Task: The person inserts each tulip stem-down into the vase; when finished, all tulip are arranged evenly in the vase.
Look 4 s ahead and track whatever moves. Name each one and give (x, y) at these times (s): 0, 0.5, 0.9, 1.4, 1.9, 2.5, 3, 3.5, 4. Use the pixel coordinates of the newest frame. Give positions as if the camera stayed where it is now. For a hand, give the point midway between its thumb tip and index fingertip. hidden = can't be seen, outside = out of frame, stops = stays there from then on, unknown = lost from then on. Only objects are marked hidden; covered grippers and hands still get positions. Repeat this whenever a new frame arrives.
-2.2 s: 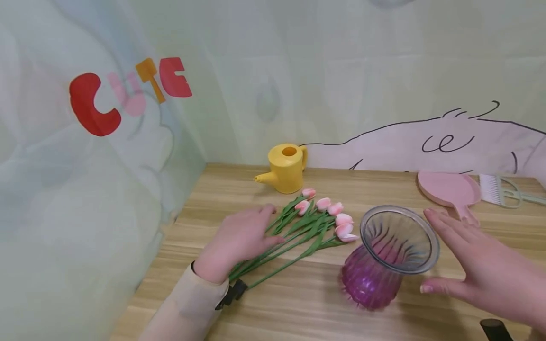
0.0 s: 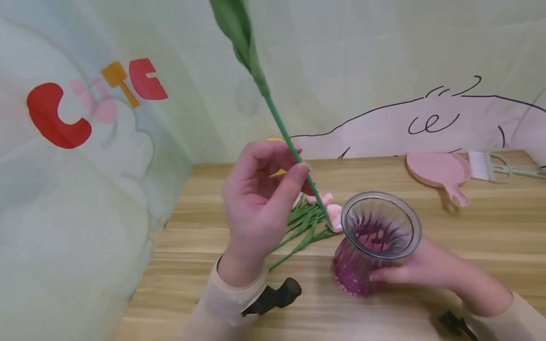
pink tulip with green stem: (268, 97) (374, 131) (385, 215) stops
pink tulip with green stem: (256, 235) (256, 235) (256, 235) (256, 235) (256, 235) (255, 235) (261, 222) (280, 172) (253, 111)
left hand: (295, 164) (353, 177) (350, 182) (292, 195) (240, 244) (233, 251) (237, 240) (264, 201) (281, 155)

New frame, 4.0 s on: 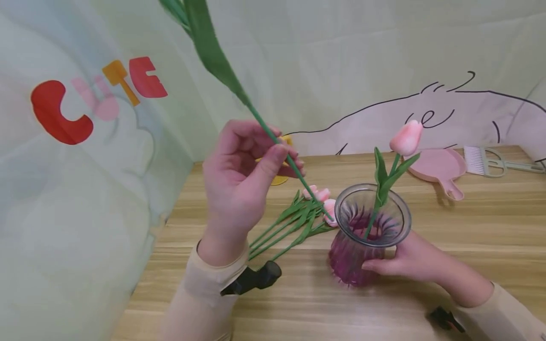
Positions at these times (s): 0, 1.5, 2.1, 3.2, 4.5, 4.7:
pink tulip with green stem: (249, 104) (361, 202) stops
pink tulip with green stem: (275, 224) (275, 224) (271, 224) (245, 97) (350, 202) (350, 202)
left hand: (277, 147) (242, 247) (233, 246) (280, 188) (266, 225) (251, 241)

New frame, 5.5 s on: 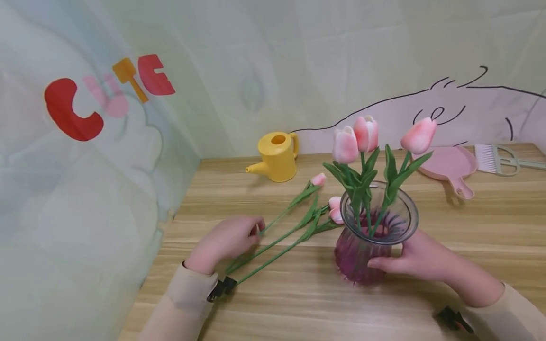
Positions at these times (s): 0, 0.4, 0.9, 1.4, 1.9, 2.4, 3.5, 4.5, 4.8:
pink tulip with green stem: (288, 209) (269, 151) (218, 103) (346, 211) (351, 209) stops
pink tulip with green stem: (297, 227) (297, 227) (297, 227) (297, 227) (297, 227) (297, 227) (289, 215) (283, 122) (414, 107)
left hand: (253, 232) (255, 203) (288, 176) (313, 157) (283, 163) (265, 216) (248, 240) (338, 193) (364, 189)

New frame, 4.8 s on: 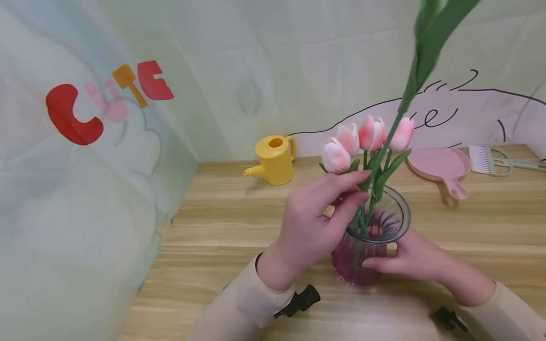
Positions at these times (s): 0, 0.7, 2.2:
pink tulip with green stem: (404, 109) (376, 208) (376, 208)
left hand: (356, 188) (306, 216) (253, 253)

